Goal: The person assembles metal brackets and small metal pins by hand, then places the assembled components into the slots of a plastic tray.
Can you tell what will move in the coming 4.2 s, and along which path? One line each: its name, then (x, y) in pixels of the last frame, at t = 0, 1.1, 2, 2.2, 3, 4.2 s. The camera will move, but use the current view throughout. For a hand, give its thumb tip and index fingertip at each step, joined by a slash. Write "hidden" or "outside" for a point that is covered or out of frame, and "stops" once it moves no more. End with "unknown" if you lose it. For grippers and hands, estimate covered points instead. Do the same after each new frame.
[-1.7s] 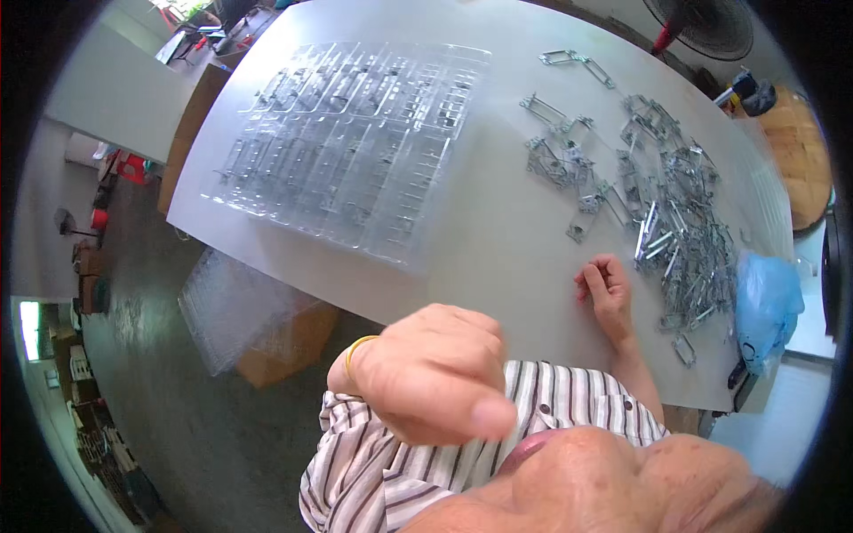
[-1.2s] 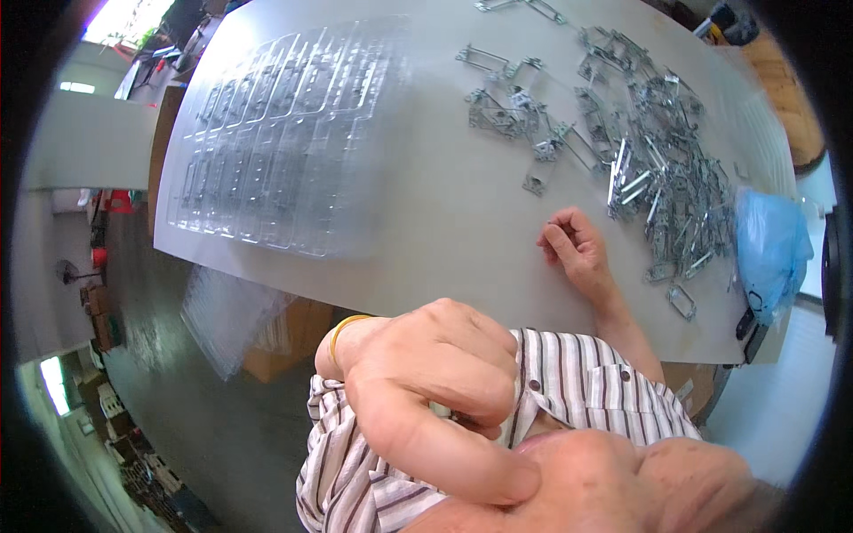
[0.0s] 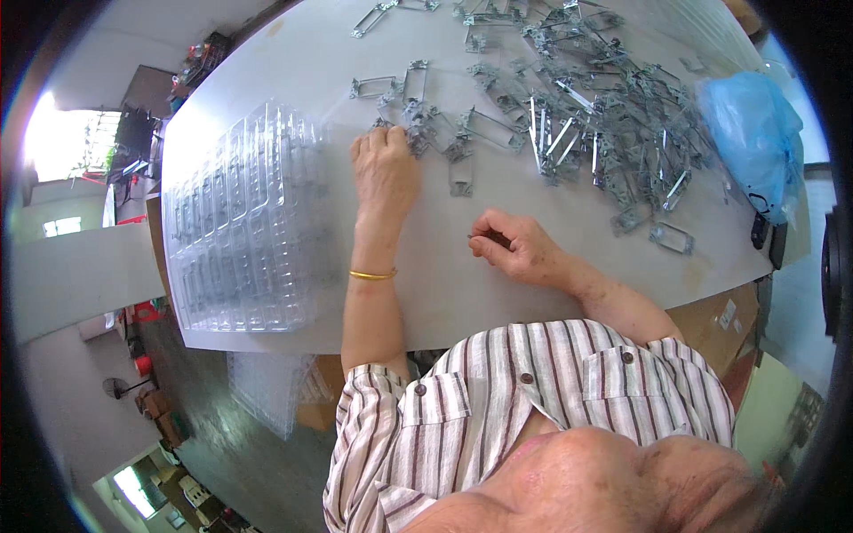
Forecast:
rectangular metal bracket: hidden (422, 170) (446, 202) (452, 209) (474, 222) (460, 228)
rectangular metal bracket: hidden (442, 147) (470, 181) (456, 180) stops
thin metal pin: (472, 237) (490, 213) (486, 211) (495, 202) (501, 195) (493, 198)
left hand: (403, 152)/(399, 130) (435, 171)/(417, 149) (456, 201)/(439, 168) (457, 211)/(442, 178) (464, 206)/(475, 213) (477, 225)/(471, 216)
right hand: (478, 244)/(480, 240) (490, 221)/(490, 216) (491, 221)/(492, 214) (497, 214)/(500, 206) (504, 207)/(507, 199) (500, 208)/(496, 199)

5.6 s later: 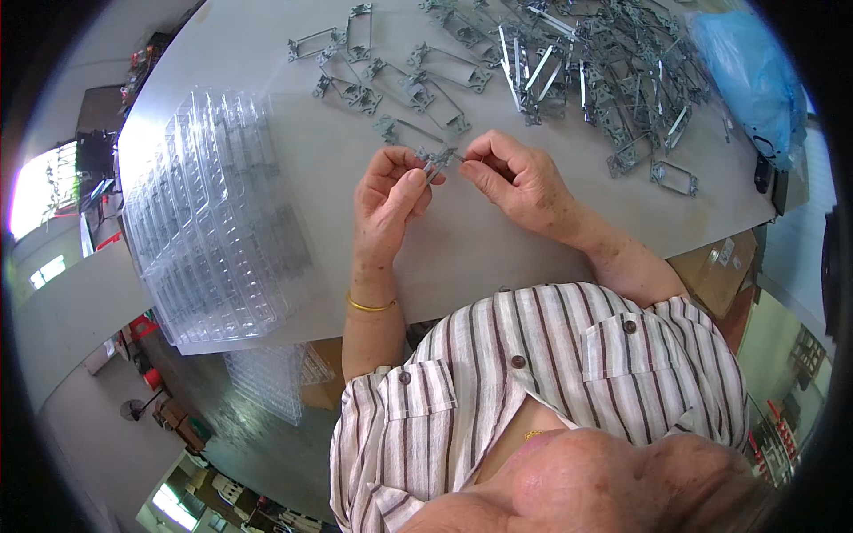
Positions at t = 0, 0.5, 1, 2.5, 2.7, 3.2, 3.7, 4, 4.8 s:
rectangular metal bracket: (425, 173) (426, 175) (430, 179) (433, 176) (435, 180) (413, 183) (433, 192) (427, 167) (424, 193)
thin metal pin: (458, 157) (459, 157) (456, 158) (456, 165) (456, 160) (462, 161) (456, 165) (473, 141) (466, 165)
left hand: (413, 170)/(419, 160) (416, 169)/(419, 162) (426, 182)/(427, 172) (428, 180)/(427, 173) (439, 186)/(434, 176) (399, 164)/(402, 155) (423, 176)/(430, 165) (428, 195)/(419, 134) (412, 194)/(438, 157)
right hand: (469, 172)/(473, 165) (469, 171)/(475, 166) (466, 168)/(458, 153) (468, 172)/(467, 161) (467, 173)/(458, 154) (469, 181)/(452, 156) (469, 184)/(462, 174) (482, 154)/(474, 148) (476, 174)/(467, 156)

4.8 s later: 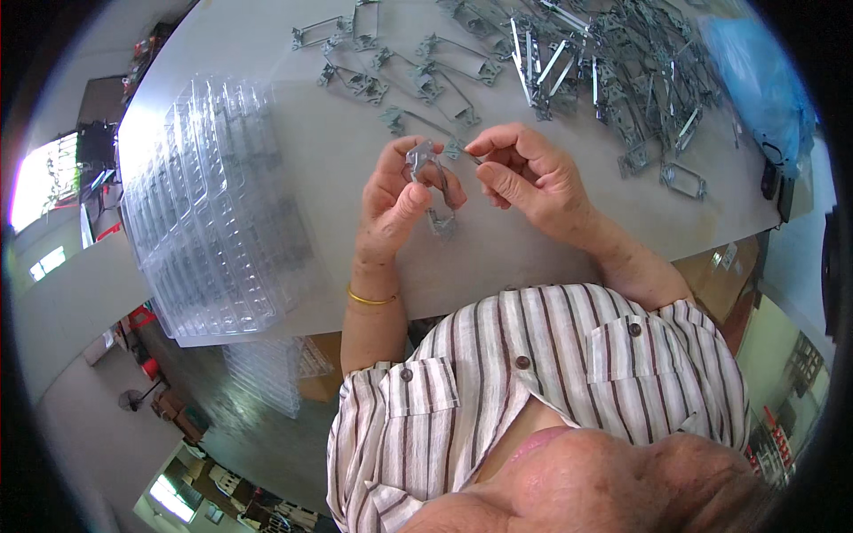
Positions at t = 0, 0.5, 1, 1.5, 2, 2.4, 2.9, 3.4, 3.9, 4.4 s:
rectangular metal bracket: (431, 187) (435, 198) (447, 185) (453, 197) (421, 185) (429, 181) (441, 189) (459, 204) (430, 188) (436, 187)
thin metal pin: (475, 159) (464, 167) (464, 169) (474, 175) (467, 159) (462, 161) (465, 164) (478, 156) (473, 149) (459, 169)
left hand: (419, 188)/(445, 150) (435, 185)/(445, 158) (461, 200)/(453, 168) (479, 211)/(473, 181) (414, 167)/(439, 156) (424, 174)/(441, 160) (453, 193)/(457, 175) (473, 214)/(459, 194) (430, 170)/(439, 171) (452, 183)/(441, 173)
right hand: (485, 169)/(476, 149) (482, 181)/(471, 166) (482, 181)/(470, 161) (482, 182)/(484, 174) (480, 171)/(478, 161) (479, 177)/(477, 167) (484, 161)/(467, 161) (482, 166)/(482, 178) (484, 162)/(482, 161) (476, 178)/(471, 182)

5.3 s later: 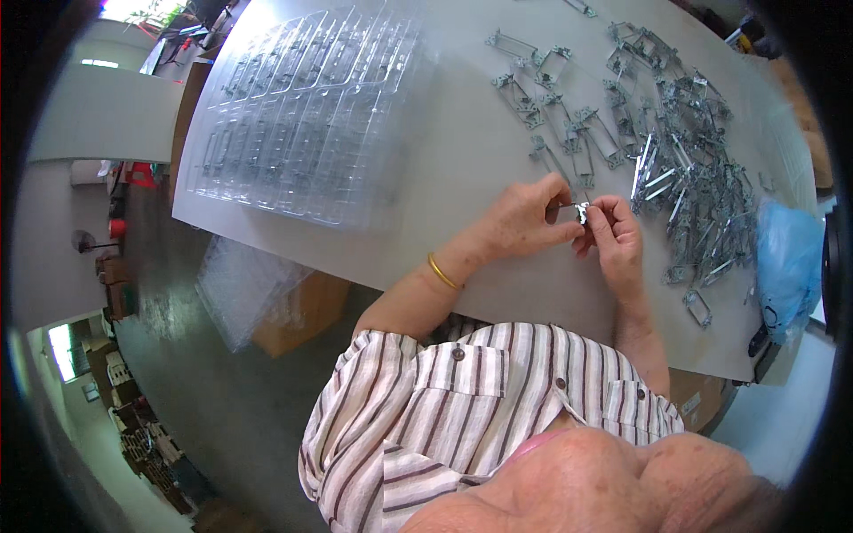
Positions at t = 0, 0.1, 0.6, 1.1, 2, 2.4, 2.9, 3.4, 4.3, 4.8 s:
rectangular metal bracket: (570, 212) (577, 207) (582, 183) (580, 195) (354, 114) (349, 65) hidden hidden hidden hidden
thin metal pin: (588, 199) (597, 196) (621, 180) (614, 182) (500, 257) (492, 255) (489, 258) (487, 257) (483, 270) (481, 278)
left hand: (575, 232)/(561, 201) (579, 224)/(567, 199) (548, 161)/(551, 163) (559, 193)/(554, 188) (342, 91)/(338, 100) (342, 41)/(334, 52) (358, 42)/(346, 51) (363, 48)/(350, 58) (512, 204)/(519, 196) (539, 166)/(550, 157)
right hand: (592, 209)/(588, 208) (598, 207)/(593, 206) (621, 191)/(618, 189) (615, 194)/(613, 189) (511, 264)/(512, 258) (503, 263)/(503, 256) (501, 266)/(501, 259) (499, 267)/(500, 259) (498, 277)/(498, 269) (494, 287)/(497, 280)

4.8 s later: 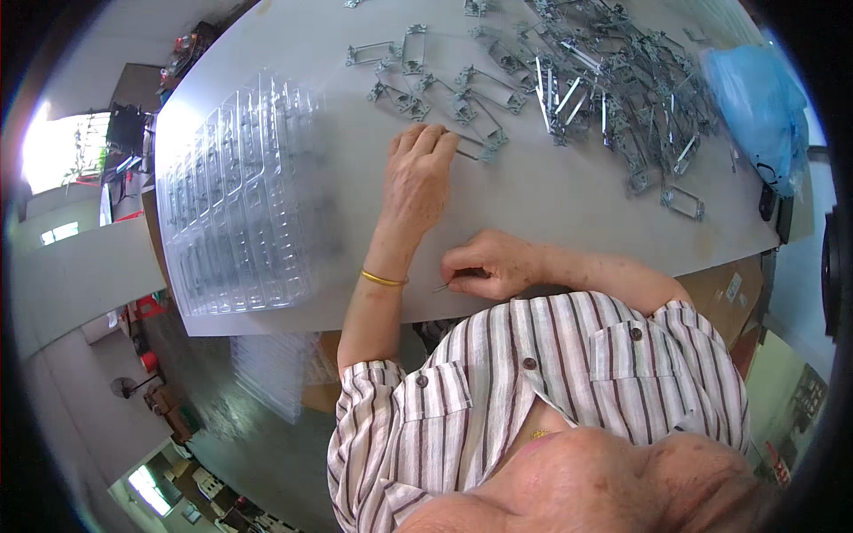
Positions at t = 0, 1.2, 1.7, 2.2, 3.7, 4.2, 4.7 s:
rectangular metal bracket: (460, 144) (486, 194) (487, 163) (452, 182) (490, 206) (451, 193) (466, 195)
thin metal pin: (441, 286) (501, 145) (506, 133) (493, 148) (504, 152) (483, 166) (484, 170)
left hand: (445, 154)/(451, 139) (481, 177)/(490, 180) (502, 192)/(478, 154) (439, 160)/(475, 154) (500, 216)/(502, 194) (444, 175)/(472, 170) (467, 194)/(483, 182)
right hand: (458, 289)/(457, 281) (506, 156)/(508, 150) (512, 148)/(512, 141) (504, 164)/(506, 152) (510, 166)/(508, 160) (495, 177)/(491, 172) (499, 171)/(488, 169)

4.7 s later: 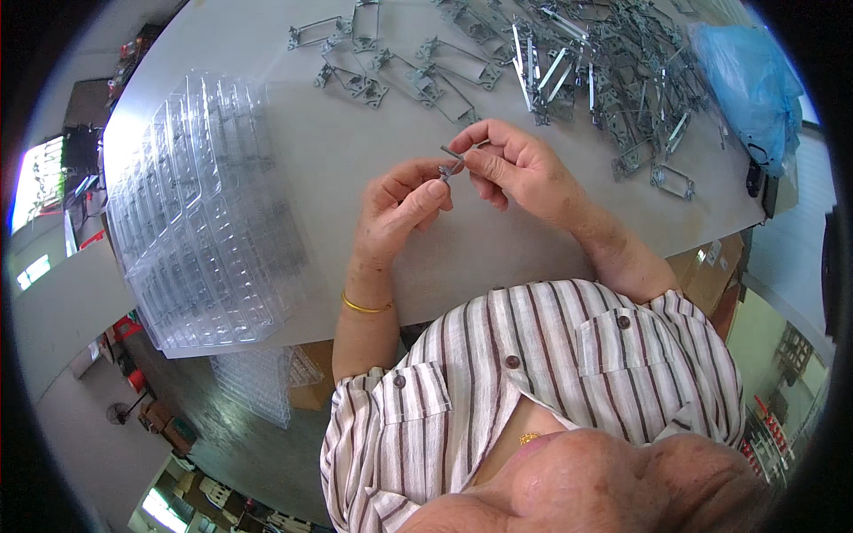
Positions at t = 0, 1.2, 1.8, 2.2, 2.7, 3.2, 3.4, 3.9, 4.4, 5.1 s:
rectangular metal bracket: (435, 184) (426, 182) (412, 176) (431, 165) (442, 179) (428, 161) (427, 158) (433, 165) (437, 179) (416, 166)
thin metal pin: (452, 153) (452, 162) (456, 148) (470, 136) (470, 144) (465, 133) (463, 132) (455, 141) (461, 147) (452, 138)
left hand: (435, 182)/(452, 165) (423, 170)/(441, 159) (405, 173)/(418, 139) (425, 187)/(405, 136) (411, 166)/(440, 171) (407, 166)/(427, 160) (411, 169)/(427, 164) (428, 177)/(439, 177) (443, 186)/(447, 187) (395, 162)/(417, 172)
right hand: (469, 154)/(456, 151) (466, 171)/(464, 168) (465, 166)/(462, 165) (474, 145)/(474, 143) (476, 154)/(484, 139) (478, 147)/(481, 137) (478, 148)/(479, 135) (472, 154)/(461, 140) stops

